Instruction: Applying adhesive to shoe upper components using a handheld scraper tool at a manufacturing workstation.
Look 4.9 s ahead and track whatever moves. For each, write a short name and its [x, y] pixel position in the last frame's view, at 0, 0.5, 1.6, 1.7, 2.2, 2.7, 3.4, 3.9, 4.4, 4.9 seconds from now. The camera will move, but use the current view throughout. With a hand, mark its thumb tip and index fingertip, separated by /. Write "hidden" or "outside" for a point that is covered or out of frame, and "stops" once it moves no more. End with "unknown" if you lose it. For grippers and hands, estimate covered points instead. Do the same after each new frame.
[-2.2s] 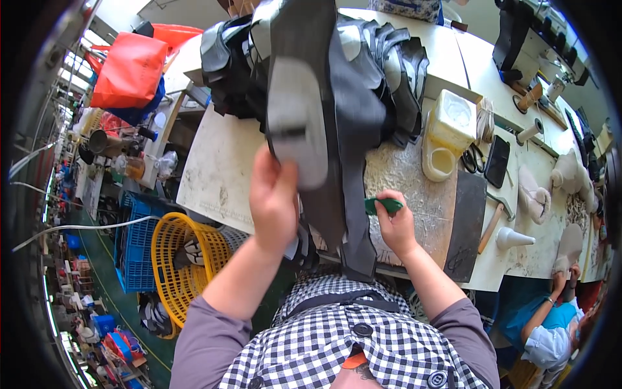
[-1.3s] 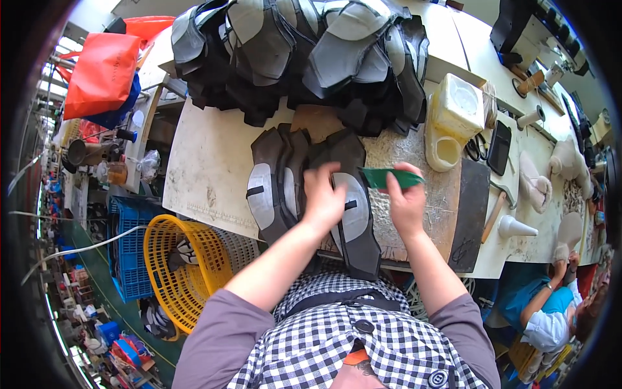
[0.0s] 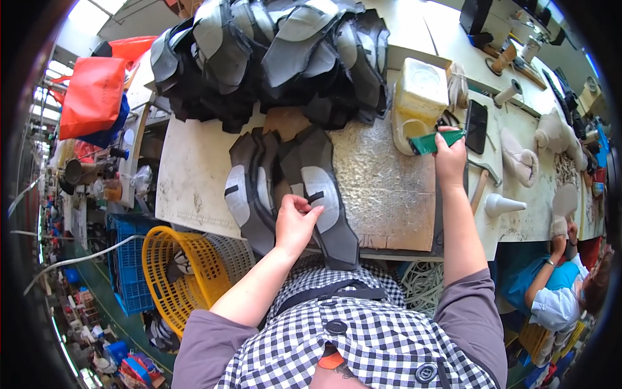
green adhesive scraper: [434, 142] [354, 217] [357, 240] [366, 248] [359, 177] [367, 173] [353, 217] [427, 134] [352, 144] [355, 181]
black and gray shoe upper: [320, 196] [319, 196] [319, 195] [319, 195] [326, 194] [329, 192] [158, 119] [307, 37] stops
left hand: [320, 209]/[302, 202] [317, 208]/[301, 202] [314, 216]/[307, 210] [314, 216]/[307, 210] [324, 216]/[316, 209] [338, 220]/[337, 216] [137, 168]/[137, 131] [288, 96]/[277, 81] [318, 187]/[307, 158] [313, 188]/[307, 159]
right hand: [437, 134]/[439, 130] [361, 209]/[357, 203] [361, 244]/[351, 240] [366, 248]/[357, 243] [362, 172]/[369, 162] [367, 167]/[374, 157] [352, 217]/[353, 208] [431, 131]/[435, 124] [354, 137]/[360, 130] [358, 176]/[358, 169]

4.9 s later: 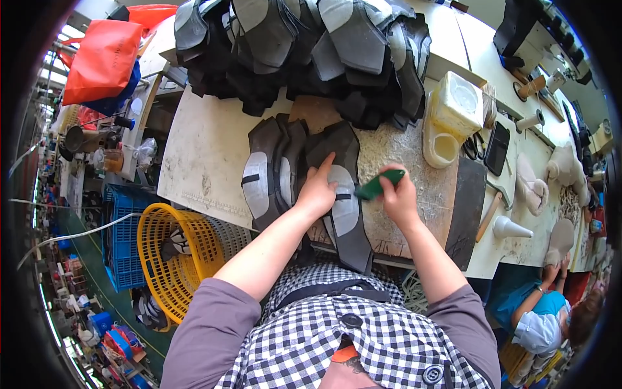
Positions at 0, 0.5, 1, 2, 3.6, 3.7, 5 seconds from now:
green adhesive scraper: [379, 184] [384, 254] [373, 259] [368, 172] [424, 172] [410, 172] [390, 247]
black and gray shoe upper: [343, 196] [344, 195] [344, 196] [347, 195] [349, 48] stops
left hand: [334, 184]/[330, 152] [337, 181]/[320, 160] [337, 197]/[321, 179] [342, 213]/[342, 210] [332, 214]/[320, 196] [334, 217]/[321, 199] [346, 251]/[351, 249]
right hand: [382, 179]/[384, 171] [390, 251]/[381, 249] [377, 259]/[371, 259] [370, 177]/[363, 167] [435, 159]/[437, 154] [420, 159]/[421, 154] [393, 244]/[392, 237]

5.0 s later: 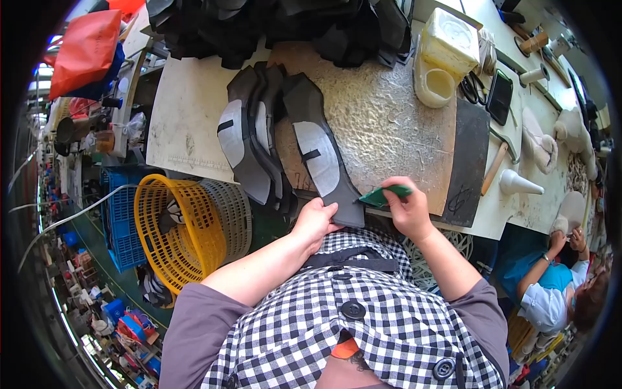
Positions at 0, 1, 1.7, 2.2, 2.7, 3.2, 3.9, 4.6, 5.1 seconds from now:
green adhesive scraper: [383, 195] [348, 124] [459, 91] [348, 107] [362, 177] [340, 134] [392, 145] [382, 148] [380, 144]
black and gray shoe upper: [317, 156] [315, 150] [317, 154] [318, 154] [317, 154] [322, 153] [309, 145] outside outside
left hand: [335, 202]/[341, 201] [331, 200]/[333, 199] [309, 153]/[321, 153] [310, 157]/[321, 156] [309, 155]/[319, 155] [324, 167]/[326, 151] [308, 162]/[316, 156] outside [246, 139]/[231, 139]
right hand: [386, 192]/[384, 184] [347, 128]/[344, 115] [462, 89]/[464, 81] [355, 99]/[357, 92] [366, 172]/[362, 163] [340, 132]/[343, 118] [396, 138]/[402, 130] [387, 143]/[393, 135] [380, 138]/[378, 124]

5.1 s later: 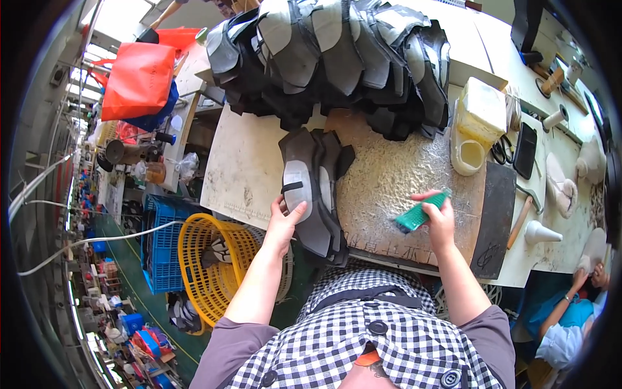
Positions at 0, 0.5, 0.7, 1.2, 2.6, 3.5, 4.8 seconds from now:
green adhesive scraper: [421, 211] [376, 186] [405, 173] [366, 144] [489, 169] [365, 185] [407, 184]
black and gray shoe upper: [298, 188] [309, 199] [348, 197] [354, 204] [345, 203] [347, 200] [362, 194]
stack of black and gray shoe uppers: [327, 187] [345, 194] [373, 193] stops
left hand: [306, 202]/[289, 197] [331, 231]/[322, 203] [364, 217]/[342, 211] [351, 202]/[339, 185] [339, 202]/[327, 191] [356, 227]/[350, 225] [366, 230]/[365, 229]
right hand: [421, 206]/[420, 193] [366, 167]/[354, 162] [400, 161]/[391, 149] [365, 145]/[368, 135] [492, 170]/[490, 162] [368, 180]/[363, 171] [405, 180]/[407, 169]

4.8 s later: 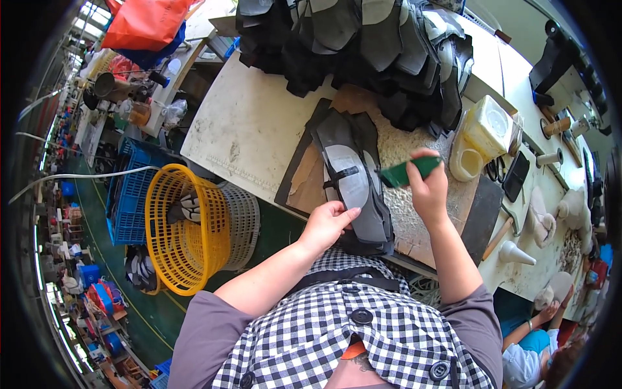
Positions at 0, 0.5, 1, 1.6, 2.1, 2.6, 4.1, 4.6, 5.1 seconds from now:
green adhesive scraper: [408, 171] [391, 206] [407, 201] [354, 129] [370, 158] [479, 165] [347, 166] [414, 164] [386, 188]
black and gray shoe upper: [350, 174] [239, 112] [359, 15] stops
black and gray shoe upper: hidden [346, 178] [346, 178] [347, 183] [347, 184] [345, 180] [347, 188] [342, 179] [263, 87]
left hand: [355, 209]/[352, 209] [227, 116]/[237, 100] [343, 53]/[333, 49] [348, 179]/[333, 163] [344, 178]/[329, 166] [343, 196]/[328, 189] [350, 200]/[344, 200] [344, 199]/[349, 205] [224, 83]/[235, 70]
right hand: [407, 167]/[412, 157] [393, 206]/[393, 201] [406, 197]/[412, 187] [359, 131]/[349, 122] [374, 158]/[369, 149] [481, 161]/[486, 156] [358, 154]/[360, 141] [413, 159]/[422, 150] [386, 188]/[389, 177]

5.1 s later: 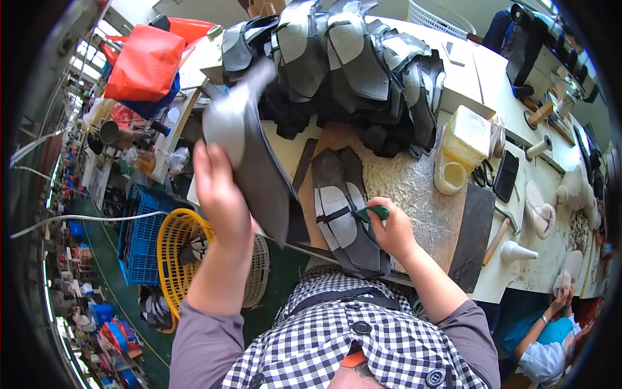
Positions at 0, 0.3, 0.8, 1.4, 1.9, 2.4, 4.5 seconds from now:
green adhesive scraper: [371, 213] [374, 215] [357, 162] [438, 183] [477, 189] [353, 172] [381, 224]
black and gray shoe upper: [243, 146] [323, 25] [340, 50] [340, 50] [340, 50] [340, 50] hidden
black and gray shoe upper: [338, 214] [338, 214] [339, 210] [336, 213] [336, 214] [338, 214] [288, 24]
left hand: [214, 143]/[222, 130] [294, 21]/[305, 33] [345, 215]/[336, 194] [337, 226]/[322, 205] [334, 233]/[326, 230] [339, 232]/[338, 236] [267, 4]/[272, 7]
right hand: [371, 213]/[373, 203] [374, 215]/[377, 204] [359, 165]/[355, 157] [439, 179]/[442, 173] [476, 184]/[480, 180] [356, 169]/[359, 160] [384, 223]/[387, 213]

